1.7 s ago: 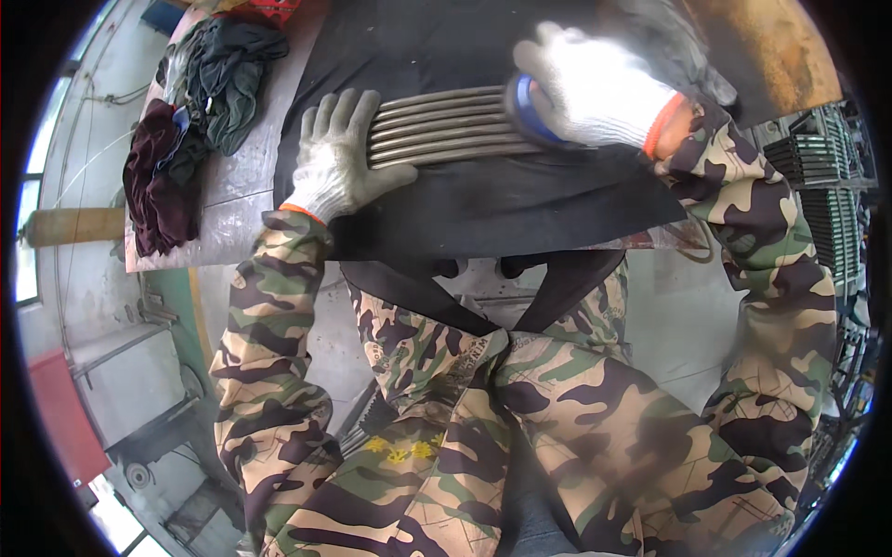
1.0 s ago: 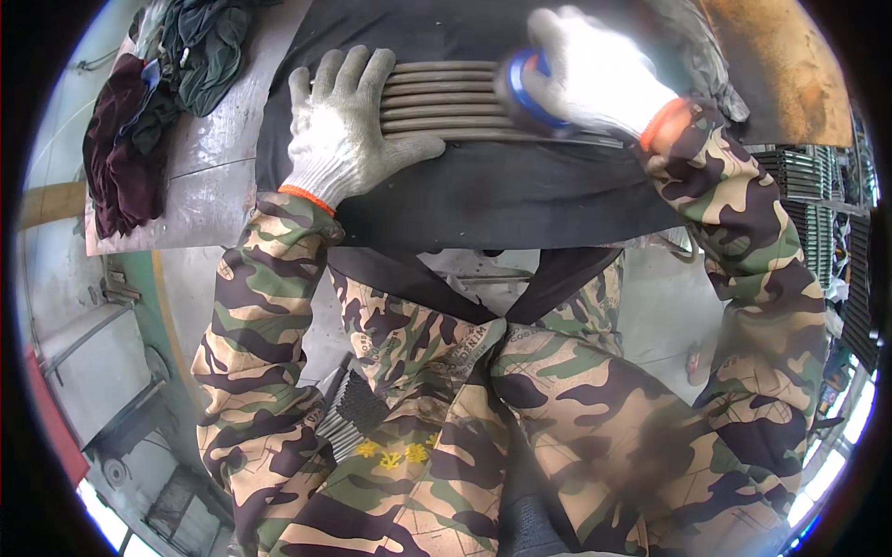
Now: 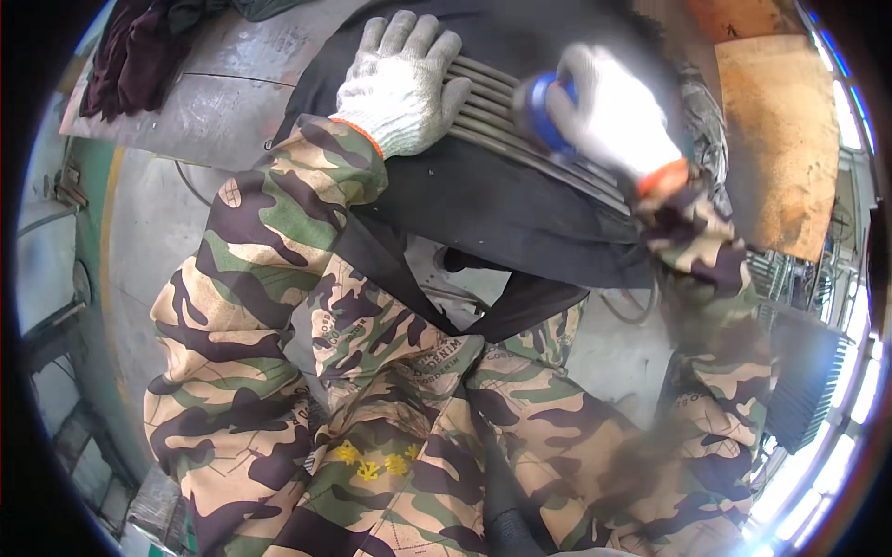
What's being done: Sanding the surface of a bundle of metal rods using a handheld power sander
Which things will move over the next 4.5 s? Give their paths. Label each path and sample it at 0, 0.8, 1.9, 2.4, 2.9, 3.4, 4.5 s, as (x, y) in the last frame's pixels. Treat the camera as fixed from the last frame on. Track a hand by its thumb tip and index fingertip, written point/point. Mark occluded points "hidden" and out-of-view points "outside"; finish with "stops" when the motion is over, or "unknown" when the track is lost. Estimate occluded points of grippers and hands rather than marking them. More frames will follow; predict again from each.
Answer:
blue handheld power sander: (555, 111) (543, 101) (561, 132) (585, 124) (605, 159) (557, 136) (537, 101)
left hand: (460, 78)/(459, 35) (476, 62)/(461, 15) (467, 62)/(467, 23) (447, 52)/(445, 13) (447, 51)/(445, 12) (443, 71)/(446, 30) (465, 56)/(473, 20)
right hand: (560, 92)/(570, 77) (559, 85)/(567, 74) (572, 101)/(582, 95) (597, 108)/(596, 91) (613, 142)/(615, 123) (569, 115)/(570, 90) (546, 83)/(547, 64)

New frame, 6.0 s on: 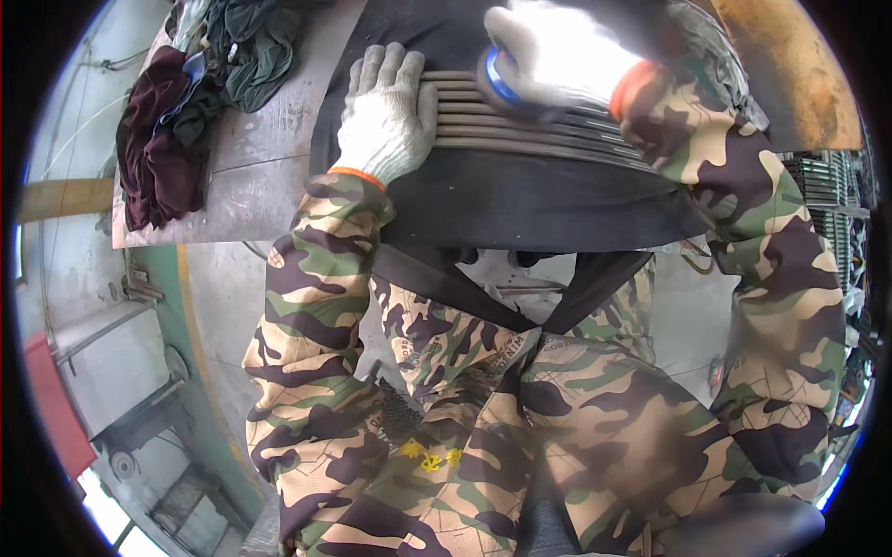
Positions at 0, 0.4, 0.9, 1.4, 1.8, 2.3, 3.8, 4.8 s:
blue handheld power sander: (513, 79) (510, 116) (504, 98) (505, 91) (515, 80) (571, 87) (603, 120) (524, 134)
bundle of metal rods: (499, 117) (469, 113) (471, 111) (485, 104) (505, 109) (523, 102) (522, 119) (475, 123)
left hand: (427, 85)/(421, 49) (430, 87)/(419, 49) (419, 71)/(405, 41) (427, 60)/(406, 30) (428, 61)/(401, 32) (435, 65)/(418, 32) (414, 89)/(398, 49) (422, 106)/(409, 60)
right hand: (507, 62)/(508, 40) (501, 86)/(495, 60) (499, 83)/(499, 65) (501, 69)/(493, 47) (501, 57)/(501, 38) (572, 64)/(570, 50) (607, 110)/(599, 87) (526, 124)/(517, 99)

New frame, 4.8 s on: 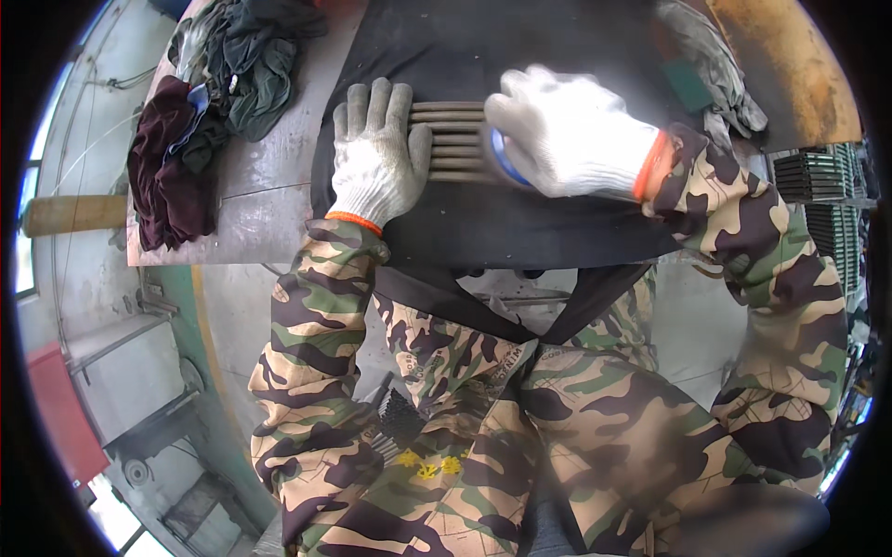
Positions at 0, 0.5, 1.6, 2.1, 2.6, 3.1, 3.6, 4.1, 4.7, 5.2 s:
blue handheld power sander: (516, 150) (489, 126) (596, 124) (606, 150) (600, 156) (546, 125) (522, 99) (514, 90) (520, 107) (499, 102)
bundle of metal rods: (471, 142) (454, 136) (513, 138) (503, 145) (508, 147) (502, 143) (501, 141) (508, 134) stops
left hand: (419, 128)/(405, 83) (413, 122)/(403, 79) (413, 121)/(403, 81) (399, 125)/(397, 91) (410, 134)/(413, 92) (427, 121)/(418, 75) (435, 115)/(421, 70) (435, 96)/(423, 63) (436, 93)/(420, 59) (430, 90)/(422, 56)
right hand: (516, 140)/(508, 117) (494, 108)/(482, 88) (596, 112)/(589, 89) (613, 146)/(607, 123) (607, 136)/(597, 114) (549, 93)/(536, 71) (513, 71)/(523, 58) (510, 69)/(515, 57) (516, 85)/(508, 64) (492, 86)/(488, 68)

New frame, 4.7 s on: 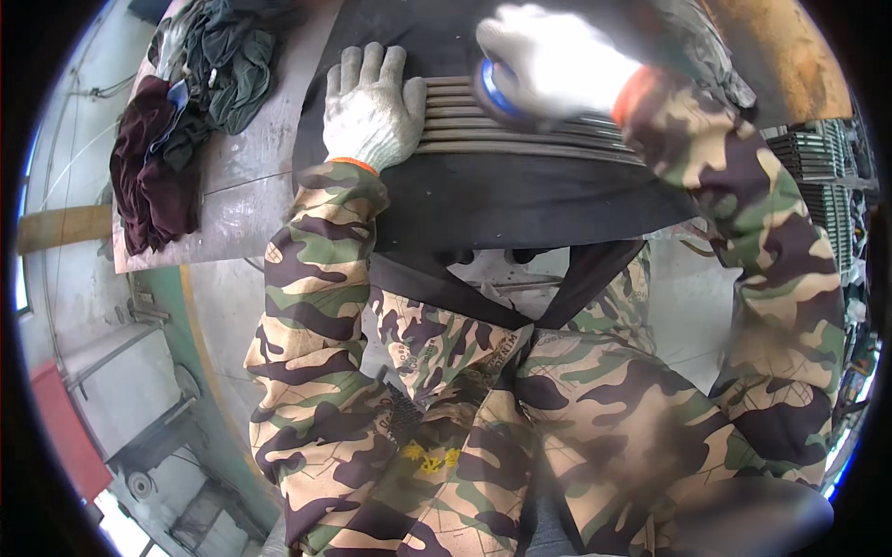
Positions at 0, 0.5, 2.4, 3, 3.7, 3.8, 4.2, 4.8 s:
blue handheld power sander: (507, 89) (486, 85) (492, 86) (535, 90) (601, 96) (605, 109) (604, 102) (573, 123)
left hand: (420, 78)/(404, 44) (414, 75)/(405, 41) (409, 79)/(391, 49) (400, 91)/(381, 56) (397, 72)/(376, 42) (396, 69)/(376, 39) (389, 86)/(371, 55) (386, 115)/(365, 77)
right hand: (504, 67)/(494, 47) (478, 68)/(474, 51) (485, 62)/(494, 46) (532, 62)/(535, 47) (605, 77)/(610, 63) (610, 88)/(616, 73) (607, 85)/(603, 67) (581, 100)/(570, 78)

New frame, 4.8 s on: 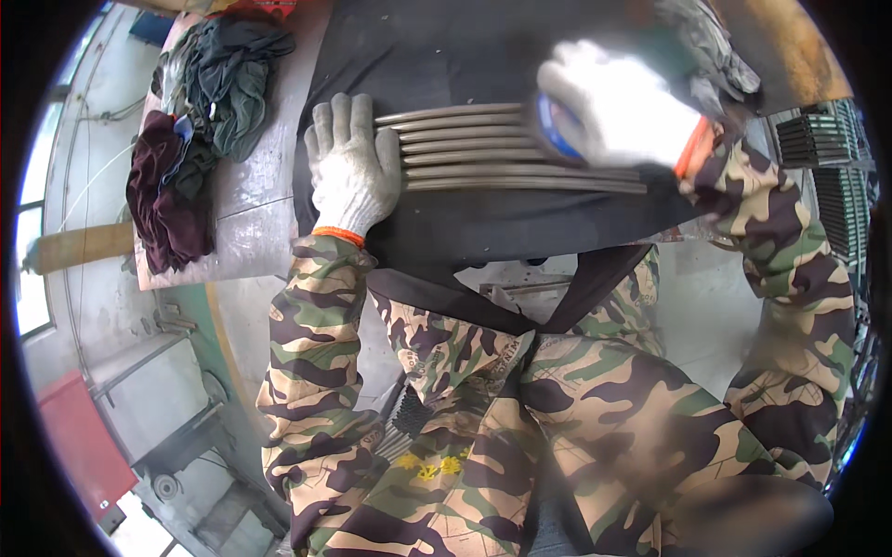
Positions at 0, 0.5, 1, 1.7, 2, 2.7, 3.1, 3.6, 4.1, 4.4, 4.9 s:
blue handheld power sander: (562, 127) (480, 105) (482, 120) (489, 111) (469, 113) (538, 132) (549, 155) (484, 115) (596, 72) (700, 120) (711, 116)
left hand: (382, 133)/(359, 99) (395, 123)/(371, 88) (398, 109)/(379, 80) (402, 113)/(384, 83) (398, 115)/(379, 85) (397, 110)/(378, 81) (409, 116)/(389, 84) (379, 126)/(358, 92) (379, 130)/(360, 98) (374, 130)/(353, 99) (395, 176)/(363, 108)
right hand: (568, 103)/(555, 81) (469, 89)/(464, 73) (465, 105)/(461, 84) (482, 98)/(476, 77) (460, 100)/(456, 81) (543, 112)/(533, 91) (553, 137)/(542, 112) (480, 124)/(466, 100) (594, 59)/(596, 45) (696, 105)/(698, 94) (678, 87)/(684, 66)

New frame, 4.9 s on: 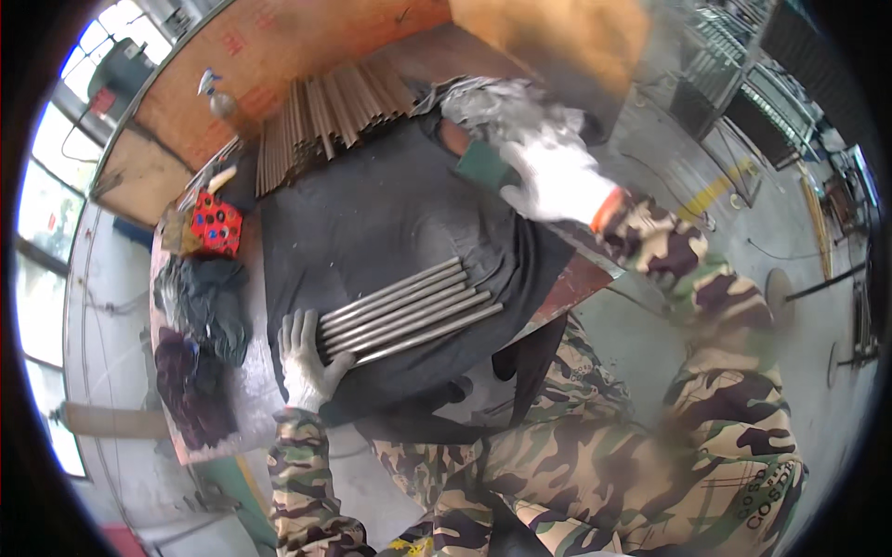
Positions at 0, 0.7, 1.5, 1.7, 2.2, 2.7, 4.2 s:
blue handheld power sander: (557, 195) (568, 180) stops
bundle of metal rods: (393, 313) (377, 318) (367, 326) (369, 344) (350, 332) (443, 149) (392, 285)
left hand: (347, 356)/(308, 314) (340, 363)/(318, 313) (340, 359)/(327, 340) (340, 371)/(329, 355) (300, 359)/(290, 325) (394, 368)/(353, 330) (354, 341)/(326, 298)
right hand: (514, 194)/(514, 169) (437, 322)/(425, 281) (425, 320)/(420, 312) (419, 325)/(410, 310) (413, 342)/(391, 313) (430, 226)/(432, 212) (455, 260)/(442, 220)

